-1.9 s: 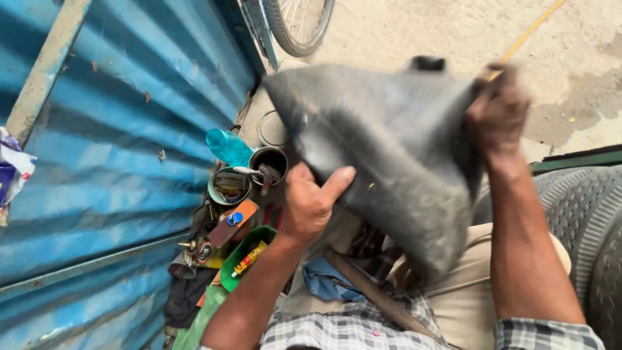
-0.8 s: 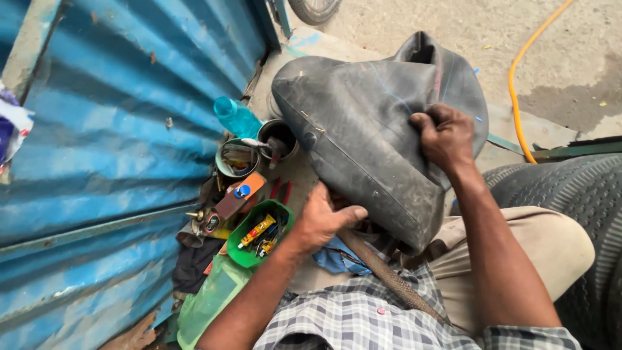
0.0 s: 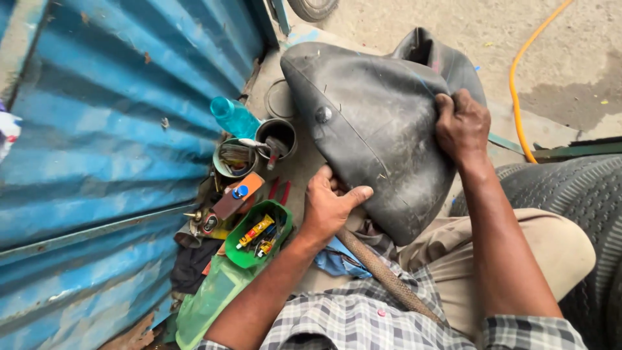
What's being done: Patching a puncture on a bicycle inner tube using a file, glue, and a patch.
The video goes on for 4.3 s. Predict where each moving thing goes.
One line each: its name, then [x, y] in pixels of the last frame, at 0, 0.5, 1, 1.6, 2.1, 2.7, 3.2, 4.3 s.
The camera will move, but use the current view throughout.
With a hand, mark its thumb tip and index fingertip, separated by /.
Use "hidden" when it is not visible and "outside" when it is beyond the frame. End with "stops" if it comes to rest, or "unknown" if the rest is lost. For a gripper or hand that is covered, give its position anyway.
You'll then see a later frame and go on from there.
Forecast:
black rubber inner tube: [379, 126] [379, 129] [377, 124] [387, 126] [390, 122] [393, 126] [391, 114] [385, 118]
long rusty metal file: [387, 277] [387, 277] [387, 277] [387, 277] [387, 277] [387, 277] [387, 277] [373, 291]
blue and brown checked rag: [345, 259] [345, 259] [345, 259] [345, 259] [345, 259] [345, 259] [345, 259] [346, 239]
left hand: [368, 189]/[356, 172] [374, 173]/[353, 158] [369, 176]/[360, 174] [347, 172]/[349, 178] [355, 158]/[347, 171] [396, 191]/[376, 140] [396, 186]/[361, 127] [319, 218]/[322, 208]
right hand: [443, 95]/[452, 107] [455, 105]/[445, 110] [443, 87]/[462, 110] [445, 106]/[453, 105] [450, 93]/[463, 108] [435, 82]/[446, 77] [429, 78]/[430, 77] [378, 300]/[376, 285]

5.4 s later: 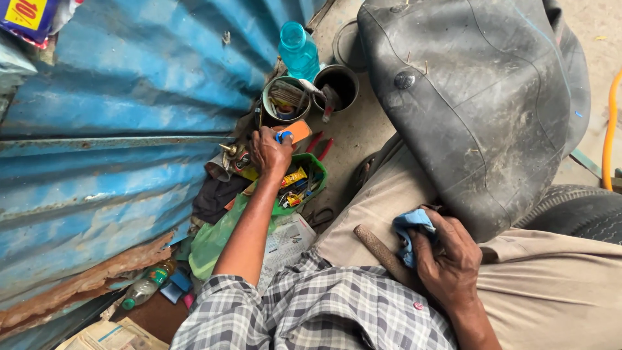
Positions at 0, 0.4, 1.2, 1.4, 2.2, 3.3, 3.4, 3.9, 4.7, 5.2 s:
black rubber inner tube: [476, 102] [476, 102] [476, 102] [476, 102] [476, 102] [476, 102] [476, 102] [476, 102] [485, 89] [482, 90]
blue and brown checked rag: [413, 229] [413, 230] [415, 233] [417, 233] [417, 234] [418, 232] [418, 232] [432, 248] [489, 160] [465, 151]
left hand: [290, 137]/[274, 136] [287, 137]/[276, 137] [279, 140]/[277, 135] [276, 139]/[272, 136] [279, 142]/[272, 142] [270, 142]/[267, 134] [268, 142]/[265, 134] [253, 141]/[253, 133] [429, 150]/[404, 173] [428, 145]/[404, 168]
right hand: [414, 229]/[424, 207] [415, 229]/[424, 208] [417, 230]/[426, 210] [417, 231]/[428, 211] [418, 232]/[428, 212] [420, 230]/[429, 209] [421, 230]/[429, 210] [440, 253]/[449, 234] [513, 152]/[532, 137] [478, 175]/[491, 138]

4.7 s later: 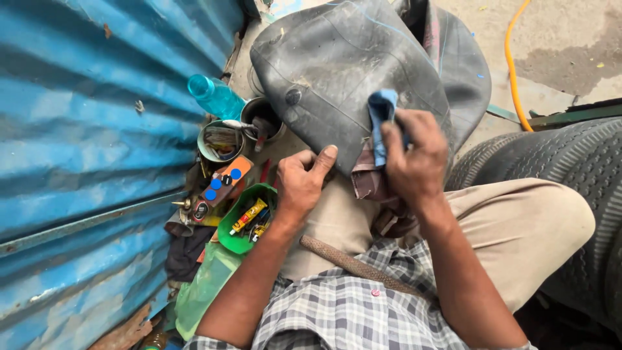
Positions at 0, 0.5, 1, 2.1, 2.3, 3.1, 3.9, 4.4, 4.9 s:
black rubber inner tube: [369, 78] [362, 81] [355, 82] [356, 82] [361, 88] [360, 85] [356, 81] [356, 86] [349, 90]
blue and brown checked rag: [377, 141] [353, 141] [385, 157] [386, 170] [341, 138] [392, 169] [389, 168] [378, 183] [387, 166]
left hand: [332, 148]/[324, 175] [325, 145]/[316, 171] [322, 145]/[317, 169] [318, 145]/[315, 165] [318, 145]/[318, 158] [322, 148]/[314, 164] [316, 146]/[315, 167] [315, 148]/[314, 167] [322, 152]/[317, 170]
right hand: [395, 127]/[402, 110] [376, 156]/[367, 123] [399, 164]/[390, 134] [381, 177]/[382, 150] [364, 159]/[354, 123] [409, 172]/[400, 136] [385, 174]/[385, 147] [388, 184]/[380, 162] [399, 173]/[390, 151]

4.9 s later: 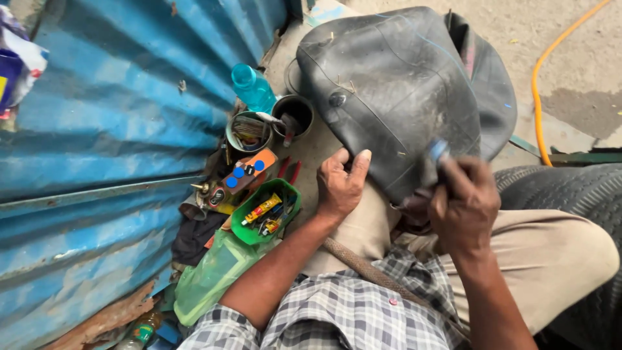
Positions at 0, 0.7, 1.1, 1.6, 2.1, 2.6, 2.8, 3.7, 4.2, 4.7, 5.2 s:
blue and brown checked rag: [428, 175] [386, 167] [386, 148] [403, 144] [402, 208] [408, 218] [408, 219] [408, 215] [407, 213] [411, 205] [414, 206]
left hand: [366, 152]/[356, 169] [365, 153]/[356, 169] [361, 152]/[347, 171] [360, 152]/[347, 172] [363, 152]/[350, 171] [364, 151]/[347, 174] [367, 153]/[349, 175] [369, 151]/[348, 173] [367, 152]/[352, 170] [398, 175]/[394, 150] [275, 191]/[273, 189]
right hand: [437, 184]/[434, 161] [397, 201]/[391, 171] [409, 178]/[403, 138] [421, 170]/[418, 136] [407, 157]/[413, 143] [405, 154]/[410, 149] [406, 155]/[412, 150] [400, 154]/[404, 142] [411, 151]/[412, 150] [426, 166]/[426, 162] [413, 218]/[428, 180]

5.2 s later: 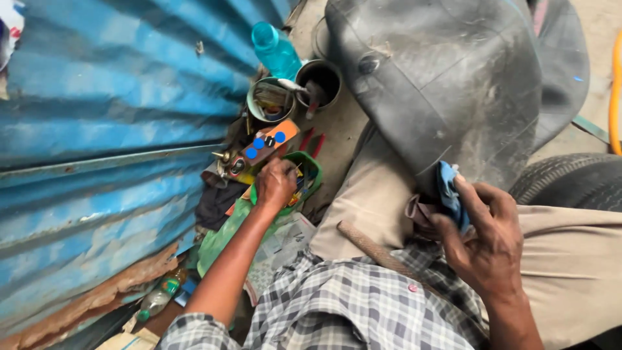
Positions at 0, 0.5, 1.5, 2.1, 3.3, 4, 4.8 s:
black rubber inner tube: [452, 78] [452, 78] [505, 69] [529, 74] [450, 59] [442, 49] [452, 60]
long rusty metal file: [393, 263] [393, 263] [393, 263] [397, 261] [450, 182] [455, 59] [429, 119]
blue and brown checked rag: [443, 199] [466, 192] [484, 175] [499, 162] stops
left hand: [294, 170]/[293, 168] [287, 171]/[287, 165] [426, 151]/[415, 135] [447, 148]/[449, 119] [419, 160]/[425, 141] [418, 155]/[419, 130] [418, 158]/[425, 135]
right hand: [440, 217]/[463, 176] [476, 187]/[482, 173] [490, 182]/[511, 158] [435, 299]/[443, 278] [464, 233]/[473, 196] [477, 155]/[494, 112] [449, 182]/[459, 144]

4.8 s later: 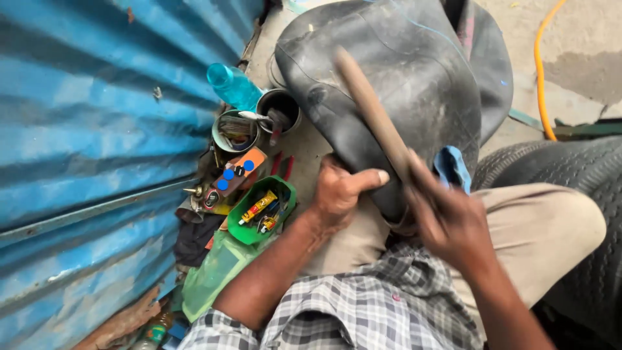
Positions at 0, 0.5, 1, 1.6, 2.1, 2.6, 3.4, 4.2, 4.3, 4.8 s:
black rubber inner tube: [391, 92] [397, 92] [414, 100] [402, 98] [406, 97] [402, 98] [421, 100] [408, 91] [412, 96] [408, 97]
long rusty metal file: [387, 136] [383, 125] [392, 125] [418, 104] [445, 119] [458, 117] [410, 150] [444, 196] [420, 206] [414, 209]
left hand: [380, 177]/[383, 155] [383, 177]/[386, 156] [385, 177]/[389, 154] [381, 179]/[382, 146] [379, 175]/[381, 140] [376, 174]/[375, 142] [386, 181]/[393, 150] [383, 178]/[387, 146] [385, 179]/[392, 150] [386, 186]/[389, 157]
right hand: [412, 194]/[414, 158] [416, 186]/[419, 151] [417, 181]/[418, 145] [436, 184]/[443, 149] [450, 197]/[460, 163] [450, 194]/[459, 161] [422, 202]/[429, 171] [450, 233]/[455, 206] [431, 237]/[437, 210] [425, 244]/[431, 214]

